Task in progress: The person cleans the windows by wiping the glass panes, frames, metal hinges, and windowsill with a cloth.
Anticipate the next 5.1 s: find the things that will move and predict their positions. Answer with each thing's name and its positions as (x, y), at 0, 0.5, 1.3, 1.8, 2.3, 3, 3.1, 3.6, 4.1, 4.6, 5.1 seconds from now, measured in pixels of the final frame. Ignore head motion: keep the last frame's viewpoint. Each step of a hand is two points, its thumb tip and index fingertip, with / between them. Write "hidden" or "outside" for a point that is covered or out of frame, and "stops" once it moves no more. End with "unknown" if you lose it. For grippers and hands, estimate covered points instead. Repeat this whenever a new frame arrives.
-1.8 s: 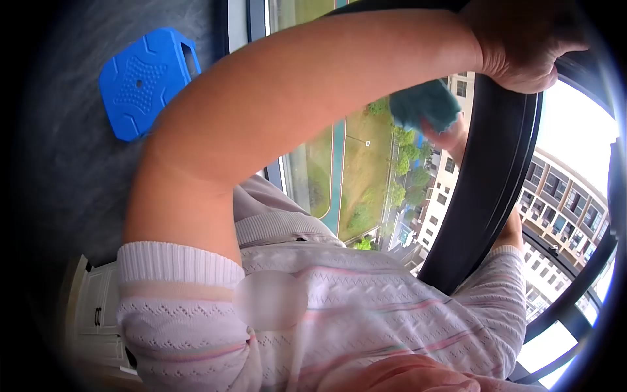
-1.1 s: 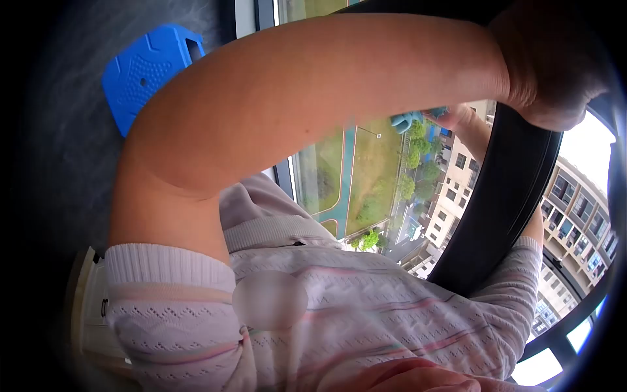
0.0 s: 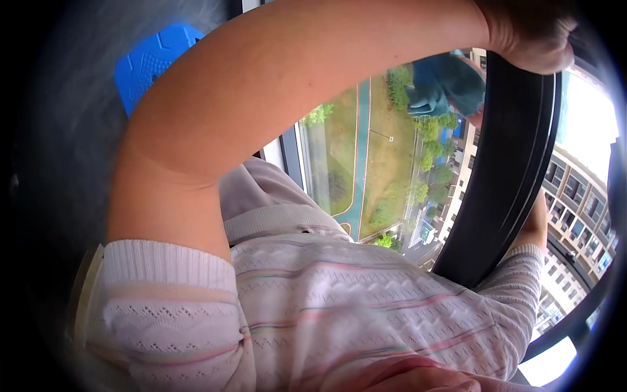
teal cleaning cloth: (444, 85) (401, 95) (332, 115) (430, 40) (352, 52) (347, 55) (360, 51) (383, 46) (368, 52) (370, 99) (538, 57)

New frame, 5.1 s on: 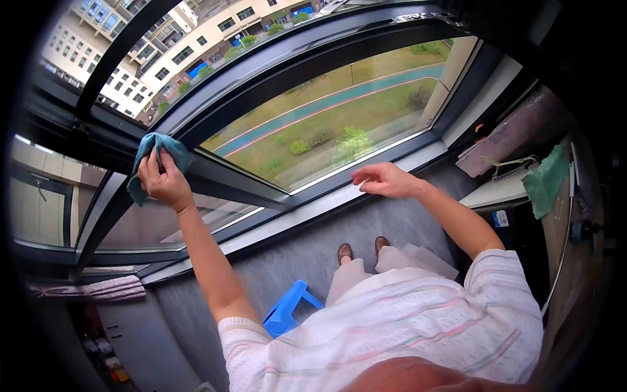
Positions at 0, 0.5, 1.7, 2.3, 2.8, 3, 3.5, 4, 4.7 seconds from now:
teal cleaning cloth: (157, 162) (344, 35) (403, 29) (358, 38) (411, 13) (419, 15) (346, 29) (216, 92) (256, 65)
left hand: (161, 149)/(154, 147) (403, 38)/(410, 30) (423, 7)/(421, 2) (369, 19)/(372, 13) outside outside (351, 13)/(347, 13) (203, 69)/(200, 75) (245, 42)/(234, 44)
right hand: (364, 187)/(353, 176) (432, 179)/(425, 171) (466, 194)/(458, 188) (463, 197)/(457, 192) (428, 160)/(421, 155) (418, 157)/(411, 151) (432, 26)/(415, 15) (364, 5)/outside (365, 10)/(355, 4)

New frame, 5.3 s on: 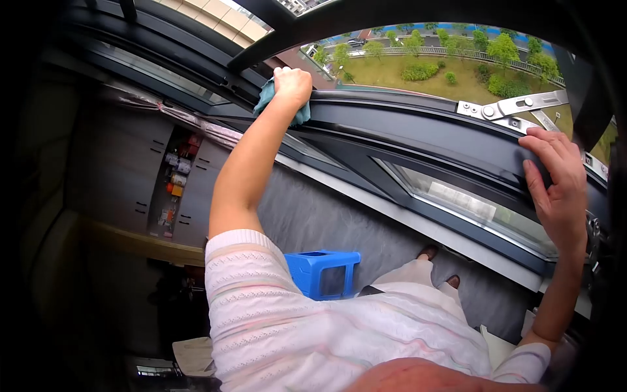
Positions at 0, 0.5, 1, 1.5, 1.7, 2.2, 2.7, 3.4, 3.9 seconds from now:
teal cleaning cloth: (281, 101) (303, 92) (295, 125) (269, 18) (193, 11) (221, 37) outside (171, 4) (201, 22)
left hand: (301, 83)/(298, 84) (296, 81)/(297, 76) (284, 109)/(296, 91) (183, 70)/(163, 61) (184, 45)/(157, 40) (187, 46)/(166, 38) (188, 48)/(169, 37) stops
right hand: (535, 163)/(531, 142) (536, 165)/(533, 143) (318, 151)/(314, 110) (266, 17)/(268, 12) (187, 10)/outside (226, 39)/(213, 25) outside (161, 8)/(162, 1) (195, 24)/(192, 18)

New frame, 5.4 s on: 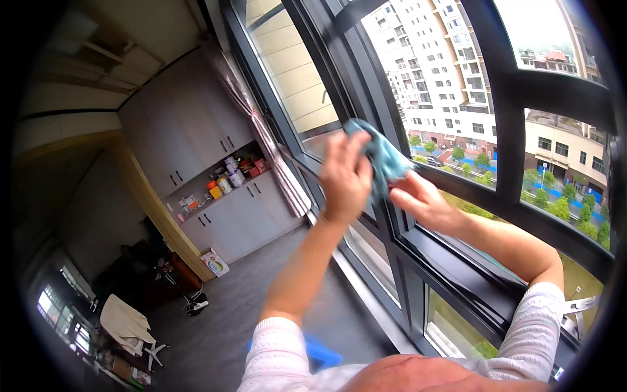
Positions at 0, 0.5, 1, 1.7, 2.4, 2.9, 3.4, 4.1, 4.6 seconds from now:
teal cleaning cloth: (379, 157) (334, 32) (316, 21) outside outside (340, 114) (336, 100) (365, 157) (380, 195)
left hand: (364, 157)/(369, 136) outside outside unknown
right hand: (394, 197)/(385, 178) (404, 257)/(393, 246) (404, 259)/(394, 254) unknown

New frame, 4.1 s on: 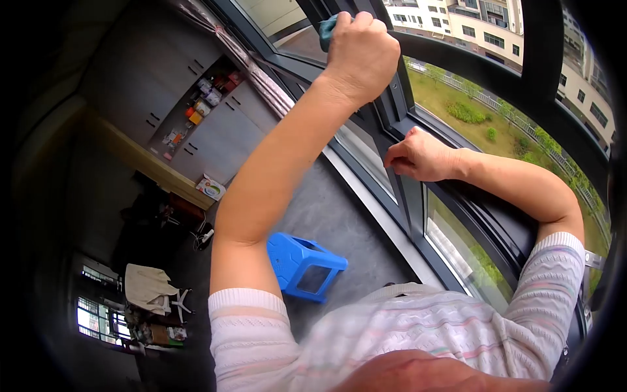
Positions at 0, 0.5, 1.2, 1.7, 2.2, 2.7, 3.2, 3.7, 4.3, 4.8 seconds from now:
teal cleaning cloth: (331, 32) (359, 78) (372, 112) outside hidden outside outside (320, 12) (343, 146) (367, 115)
left hand: (377, 51)/(377, 49) (396, 102)/(389, 83) (397, 142)/(396, 134) outside unknown
right hand: (398, 165)/(392, 166) (399, 166)/(390, 168) (398, 177)/(393, 180) (400, 179)/(392, 179) (399, 179)/(392, 181) (399, 179)/(391, 181) (400, 178)/(396, 176) (409, 176)/(405, 171) (446, 200)/(465, 182) (450, 205)/(469, 182)

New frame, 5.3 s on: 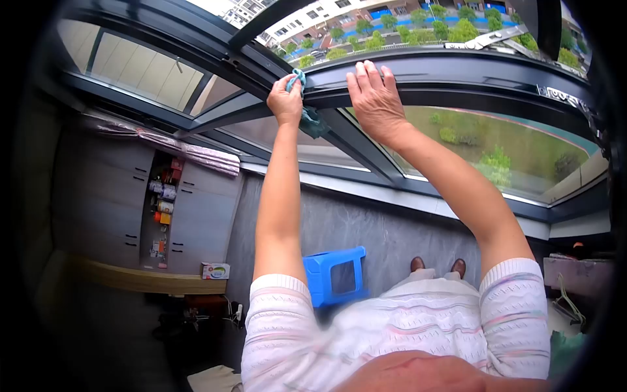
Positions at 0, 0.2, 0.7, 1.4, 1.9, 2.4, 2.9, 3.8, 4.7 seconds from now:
teal cleaning cloth: (305, 101) (309, 104) (318, 105) (333, 99) (477, 97) (476, 83) (540, 104) (296, 126) (386, 110)
left hand: (298, 80)/(293, 76) (303, 78)/(299, 74) (314, 73)/(310, 70) (333, 74)/(330, 71) (531, 97)/(528, 87) (541, 85)/(537, 77) (581, 106)/(576, 103) (285, 113)/(294, 102) (371, 104)/(369, 99)
right hand: (357, 94)/(355, 73) (357, 94)/(356, 73) (444, 178)/(438, 167) (491, 229)/(486, 229) (491, 256)/(487, 255) (498, 262)/(495, 260) (483, 260)/(481, 258) (457, 244)/(456, 241) (494, 206)/(491, 206)

